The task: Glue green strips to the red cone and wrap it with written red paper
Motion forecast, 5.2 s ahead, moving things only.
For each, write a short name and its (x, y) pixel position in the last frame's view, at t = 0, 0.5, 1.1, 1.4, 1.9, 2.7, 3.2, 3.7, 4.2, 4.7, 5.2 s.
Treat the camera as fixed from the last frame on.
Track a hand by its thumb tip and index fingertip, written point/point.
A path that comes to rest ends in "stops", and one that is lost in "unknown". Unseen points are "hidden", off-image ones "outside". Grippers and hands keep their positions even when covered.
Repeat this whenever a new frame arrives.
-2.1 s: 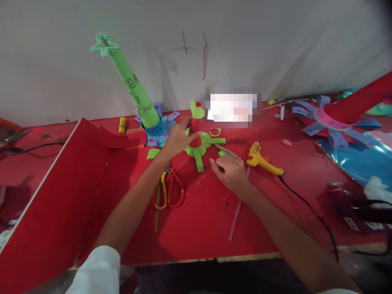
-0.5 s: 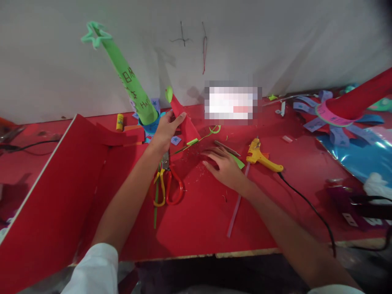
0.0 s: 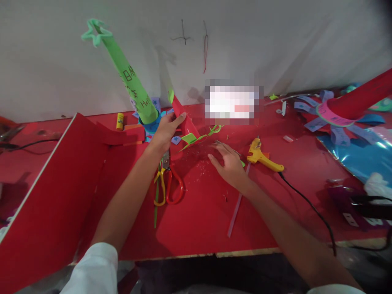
red paper cone with green heart and strips: (185, 122) (189, 125) (196, 123) (189, 118) (191, 132) (201, 135) (203, 136) (204, 136) (202, 135) (196, 132) (196, 133)
left hand: (187, 113)/(186, 116) (195, 114)/(192, 115) (203, 121)/(199, 112) (198, 117)/(190, 107) (202, 130)/(194, 123) (210, 137)/(203, 134) (212, 137)/(202, 136) (213, 138)/(204, 136) (209, 135)/(203, 135) (203, 131)/(203, 131) (205, 137)/(204, 131)
right hand: (209, 155)/(206, 148) (203, 164)/(197, 160) (203, 171)/(201, 171) (202, 172)/(210, 177) (204, 172)/(216, 182) (206, 149)/(205, 149) (208, 147)/(207, 147) (209, 148)/(205, 148) (213, 150)/(210, 150) (218, 144)/(218, 147) (216, 144)/(218, 146)

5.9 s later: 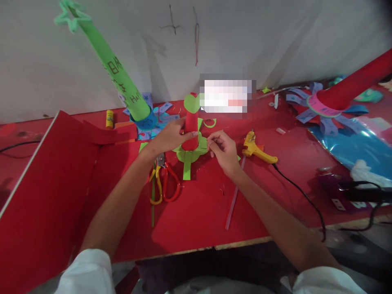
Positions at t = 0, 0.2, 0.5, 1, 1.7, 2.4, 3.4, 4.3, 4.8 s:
left hand: (199, 132)/(196, 131) (199, 127)/(197, 127) (198, 127)/(196, 126) (199, 134)/(194, 126) (198, 135)/(195, 121) (194, 124)/(192, 117) (195, 128)/(195, 118) (145, 132)/(146, 143) (137, 136)/(140, 141)
right hand: (208, 140)/(209, 143) (208, 140)/(210, 143) (209, 140)/(210, 143) (209, 141)/(210, 143) (208, 141)/(210, 144) (209, 141)/(211, 144) (209, 147)/(209, 149) (203, 162)/(198, 165) (202, 163)/(198, 165)

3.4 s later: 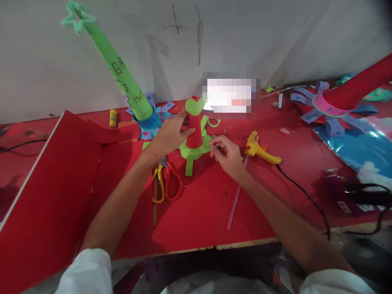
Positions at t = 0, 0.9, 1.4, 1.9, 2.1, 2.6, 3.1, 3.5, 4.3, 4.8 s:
small red paper sheet: (111, 135) (111, 135) (111, 135) (111, 135) (111, 135) (111, 135) (108, 138) (107, 134) (177, 153) (201, 161)
left hand: (197, 128)/(198, 118) (148, 131)/(148, 143) (140, 135)/(142, 141) (140, 137)/(142, 136) (140, 139)/(142, 134) (142, 140)/(144, 135) (141, 136)/(137, 133) (131, 133)/(132, 133) (180, 168)/(185, 166) (186, 163)/(189, 150)
right hand: (211, 147)/(211, 149) (204, 162)/(200, 165) (204, 163)/(200, 165) (204, 164)/(199, 165) (204, 165)/(200, 168) (203, 167)/(199, 171) (200, 170)/(196, 174) (200, 169)/(197, 174) (200, 162)/(194, 162) (221, 139)/(222, 141)

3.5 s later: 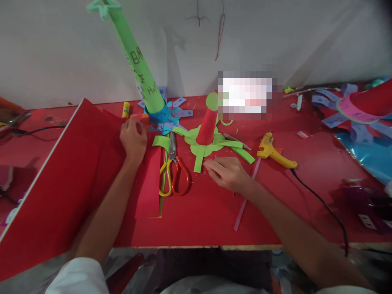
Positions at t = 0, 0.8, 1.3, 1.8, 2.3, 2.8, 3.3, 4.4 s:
small red paper sheet: (121, 123) (191, 145) (216, 154) (219, 156) (210, 159) (206, 164) (205, 167) (206, 168)
left hand: (142, 124)/(143, 125) (190, 163)/(196, 160) (196, 158)/(200, 145) (200, 171)/(206, 169) (202, 161)/(197, 162) (200, 157)/(195, 139) (199, 157)/(203, 150) (199, 158)/(203, 152)
right hand: (211, 166)/(206, 170) (211, 158)/(204, 158) (236, 136)/(236, 139) (237, 134)/(237, 140) (216, 148)/(215, 153) (210, 153)/(219, 162) (210, 154)/(212, 160) (211, 152)/(211, 160)

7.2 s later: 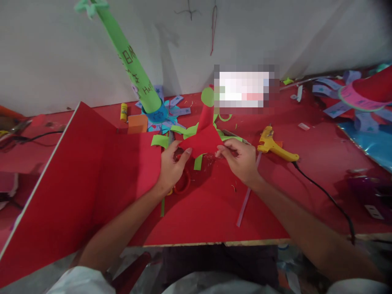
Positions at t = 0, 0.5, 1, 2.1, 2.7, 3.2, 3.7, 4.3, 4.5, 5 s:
small red paper sheet: (202, 142) (203, 143) (208, 152) (209, 157) (208, 154) (209, 151) (207, 156) (209, 176) (209, 178) (209, 173)
left hand: (193, 148)/(189, 151) (191, 148)/(189, 151) (197, 153)/(194, 155) (193, 152)/(195, 157) (201, 157)/(198, 161) (199, 157)/(194, 166) (192, 148)/(192, 153) (200, 161)/(201, 165) (201, 163)/(202, 168) (197, 154)/(192, 162)
right hand: (218, 146)/(220, 155) (217, 149)/(222, 160) (213, 151)/(215, 157) (213, 152)/(226, 166) (212, 153)/(219, 165) (213, 150)/(218, 163) (211, 154)/(219, 164) (206, 163)/(209, 168) (206, 162)/(213, 171) (211, 155)/(223, 165)

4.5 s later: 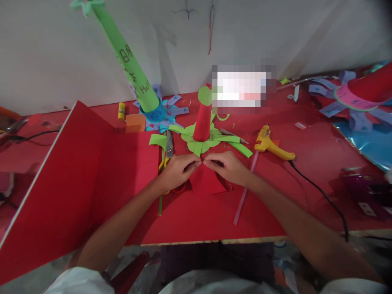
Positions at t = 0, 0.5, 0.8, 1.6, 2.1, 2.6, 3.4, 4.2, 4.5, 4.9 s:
red paper cone with green heart and strips: (203, 123) (203, 123) (203, 123) (203, 123) (190, 109) stops
small red paper sheet: (206, 177) (206, 172) (207, 171) (208, 170) (210, 168) (217, 147) hidden (141, 70) (98, 47) (153, 79)
scissors with red and yellow handles: (170, 162) (170, 162) (170, 162) (170, 162) (170, 162) (170, 162) (169, 161) (181, 159) (199, 154) (210, 151)
left hand: (198, 162)/(199, 167) (194, 153)/(189, 161) (193, 152)/(189, 159) (210, 125)/(206, 111) (197, 116)/(185, 97) (212, 137)/(206, 141) unknown
right hand: (203, 161)/(210, 170) (207, 154)/(220, 164) (208, 154)/(220, 164) (211, 155)/(219, 164) (214, 152)/(220, 161) (234, 131)/(228, 141) (167, 175)/(161, 162) (189, 176)/(186, 160) (202, 180)/(205, 163) (203, 168)/(211, 168)

